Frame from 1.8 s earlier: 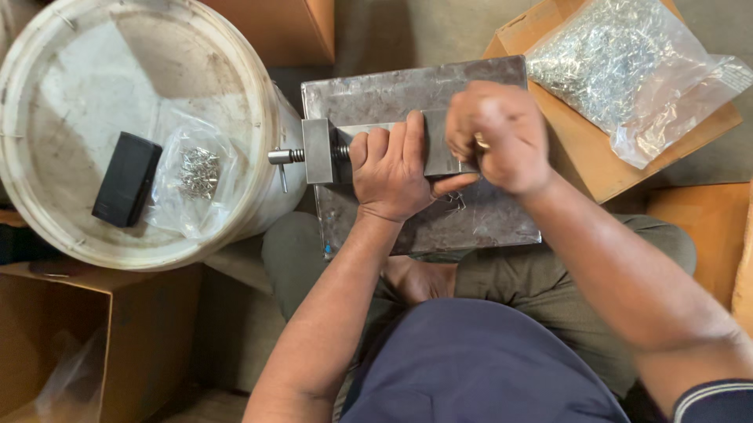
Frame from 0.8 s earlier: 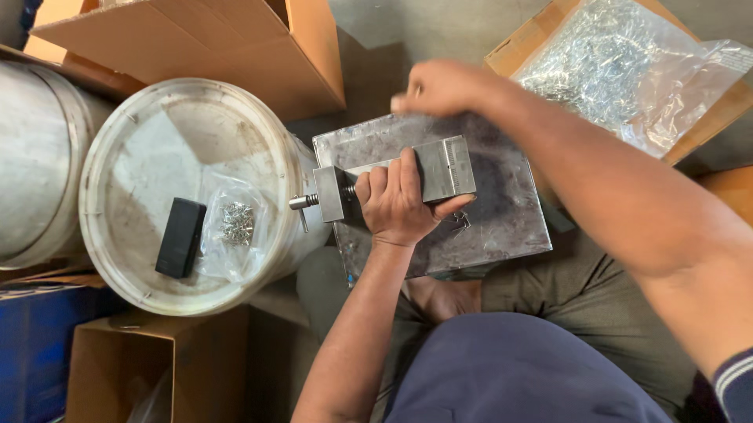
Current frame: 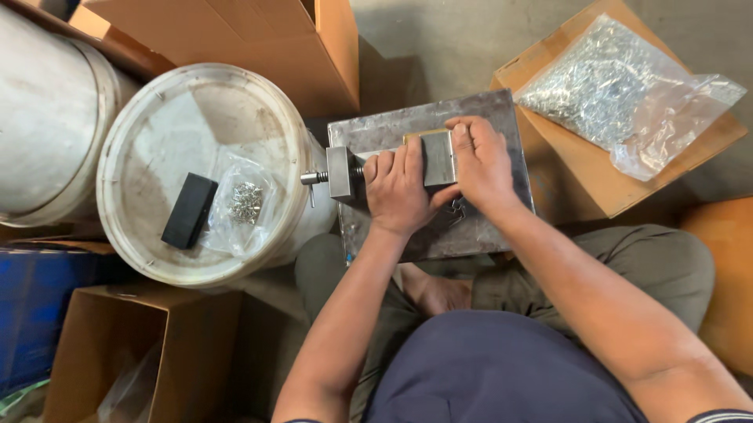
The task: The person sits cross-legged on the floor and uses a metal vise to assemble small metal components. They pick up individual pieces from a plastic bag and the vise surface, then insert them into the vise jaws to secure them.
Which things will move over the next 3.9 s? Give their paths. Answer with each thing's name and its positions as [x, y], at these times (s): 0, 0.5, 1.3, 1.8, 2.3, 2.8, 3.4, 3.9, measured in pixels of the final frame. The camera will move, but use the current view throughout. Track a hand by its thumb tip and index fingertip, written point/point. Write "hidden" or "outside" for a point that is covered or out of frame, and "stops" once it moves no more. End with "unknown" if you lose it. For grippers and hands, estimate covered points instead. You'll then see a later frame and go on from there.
vise screw handle: [309, 179] [309, 187] [316, 184] [310, 184] [306, 175] [300, 176] [273, 183] [273, 183]
left hand: [468, 185]/[415, 134] [290, 186]/[309, 191] [296, 175]/[313, 209] [292, 175]/[292, 203] [305, 154]/[292, 170] [318, 186]/[307, 180] [406, 206]/[424, 203] [431, 177]/[458, 175]
right hand: [459, 127]/[453, 123] [455, 131]/[458, 132] [467, 140]/[471, 139] [461, 139]/[467, 139] [439, 124]/[447, 124] [442, 113]/[450, 113] [461, 113]/[450, 102] [453, 133]/[431, 120]

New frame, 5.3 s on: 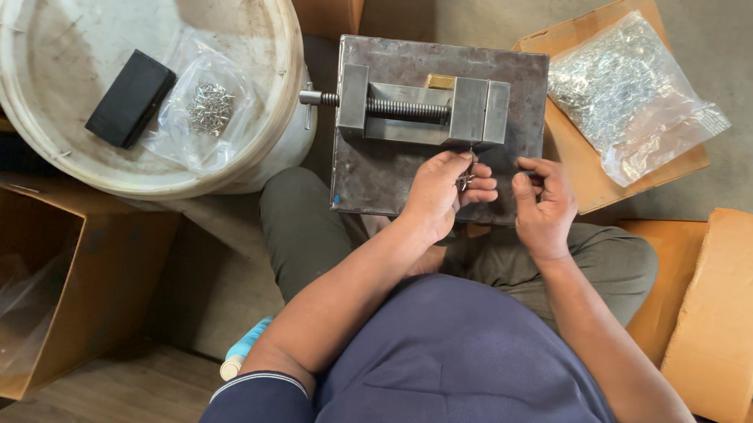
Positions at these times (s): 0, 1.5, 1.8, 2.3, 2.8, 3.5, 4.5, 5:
vise screw handle: [309, 98] [309, 98] [309, 98] [309, 98] [309, 98] [309, 98] [309, 98] [333, 102]
small metal pin: hidden hidden hidden hidden [513, 187] [484, 207] [523, 134] [513, 118]
left hand: [466, 152]/[475, 162] [192, 113]/[191, 114] [209, 136]/[224, 153] [332, 140]/[327, 173] [399, 154]/[379, 178] [478, 210]/[465, 225] [308, 126]/[324, 132] [334, 93]/[329, 65]
right hand: [517, 174]/[524, 163] [510, 186]/[509, 177] [471, 196]/[469, 177] [512, 199]/[509, 184] [513, 195]/[520, 192] [488, 224]/[497, 211] [534, 141]/[539, 136] [521, 121]/[526, 116]

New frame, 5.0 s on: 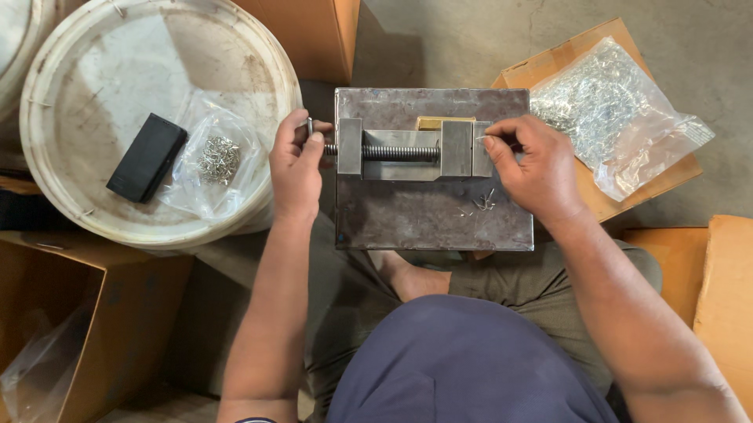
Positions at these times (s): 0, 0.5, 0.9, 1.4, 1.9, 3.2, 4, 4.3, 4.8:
small metal pin: [481, 137] [478, 129] [473, 129] [473, 131] [472, 132] [474, 123] hidden hidden hidden
small metal pin: hidden hidden hidden hidden hidden hidden [502, 189] [494, 197] [486, 202]
left hand: [317, 133]/[309, 109] [313, 162]/[309, 153] [321, 170]/[309, 164] [315, 116]/[304, 113] [309, 150]/[313, 146] [326, 172]/[325, 166] [486, 203]/[481, 185] [482, 208]/[488, 182] [477, 212]/[482, 194]
right hand: [489, 139]/[494, 134] [485, 131]/[489, 124] [477, 132]/[480, 127] [479, 135]/[481, 129] [479, 134]/[480, 127] [490, 133]/[490, 123] [507, 196]/[511, 192] [501, 200]/[496, 201] [492, 206]/[495, 200]

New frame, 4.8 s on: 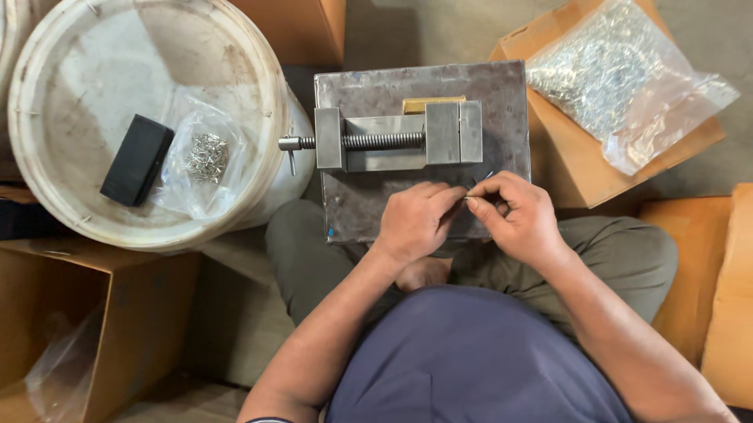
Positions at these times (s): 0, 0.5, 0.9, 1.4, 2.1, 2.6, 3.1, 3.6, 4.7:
small metal pin: [466, 196] [462, 115] [462, 120] [461, 119] hidden hidden hidden hidden hidden
small metal pin: hidden hidden hidden hidden [484, 179] [467, 188] [464, 200] [465, 114] hidden
left hand: [458, 207]/[462, 188] [460, 200]/[453, 187] [460, 199]/[453, 184] [454, 195]/[449, 181] [447, 187]/[441, 173] [462, 204]/[461, 188] [452, 214]/[454, 201] [455, 199]/[449, 186] [441, 186]/[438, 177]
right hand: [473, 200]/[476, 193] [470, 115]/[474, 107] [473, 120]/[475, 109] [482, 122]/[477, 110] [487, 186]/[494, 182] [477, 186]/[476, 191] [471, 206]/[473, 197] [475, 113]/[477, 106] [485, 197]/[485, 189]

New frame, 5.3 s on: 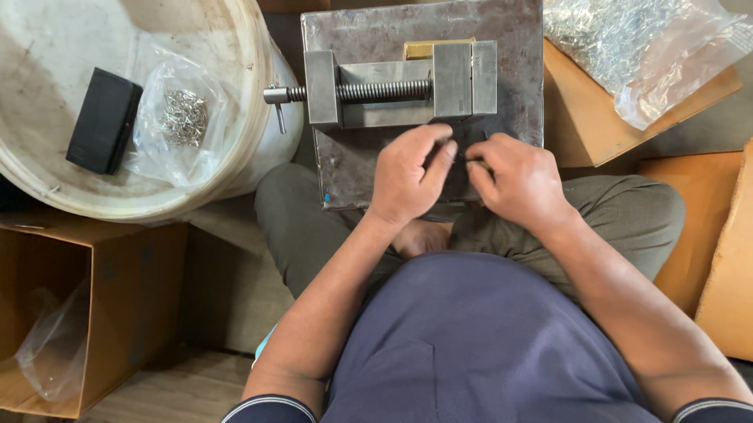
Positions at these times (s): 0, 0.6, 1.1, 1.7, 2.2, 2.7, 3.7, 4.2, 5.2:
small metal pin: [467, 160] [471, 162] [490, 84] [478, 71] hidden hidden hidden hidden hidden
small metal pin: hidden hidden hidden hidden [466, 166] [470, 161] [494, 89] [471, 82] hidden
left hand: [454, 148]/[451, 134] [467, 175]/[462, 167] [467, 170]/[458, 154] [466, 165]/[459, 154] [453, 155]/[451, 143] [456, 154]/[457, 138] [468, 167]/[462, 151] [465, 166]/[459, 152] [458, 158]/[455, 147]
right hand: [471, 166]/[474, 160] [484, 164]/[481, 158] [505, 84]/[507, 78] [486, 72]/[489, 63] [514, 134]/[516, 124] [478, 172]/[481, 167] [512, 90]/[518, 84] [486, 81]/[486, 72] [487, 172]/[488, 166]

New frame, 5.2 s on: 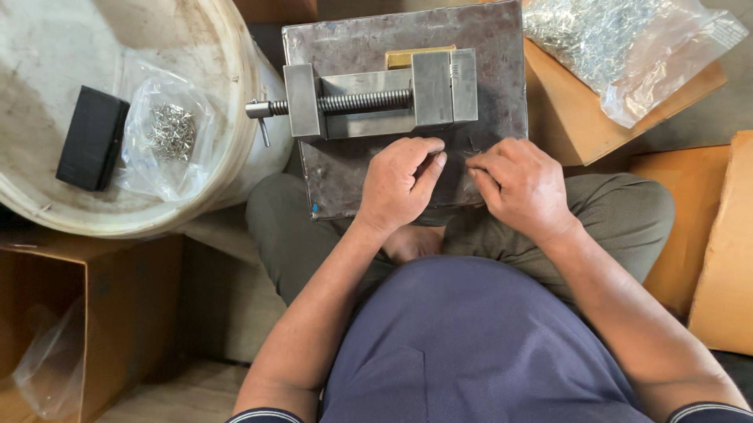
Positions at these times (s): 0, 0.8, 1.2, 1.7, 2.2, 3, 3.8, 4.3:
small metal pin: [468, 163] [464, 161] [464, 166] [471, 98] [461, 76] [460, 79] hidden hidden
left hand: [443, 158]/[440, 147] [453, 173]/[455, 153] [444, 186]/[451, 165] [454, 170]/[447, 156] [453, 168]/[446, 156] [453, 167]/[447, 156] [446, 159]/[442, 150] [447, 160]/[442, 150]
right hand: [473, 171]/[474, 165] [472, 163]/[470, 163] [471, 175]/[474, 168] [485, 98]/[487, 91] [472, 78]/[474, 69] [471, 78]/[472, 72] [499, 139]/[501, 131] [479, 155]/[487, 147]

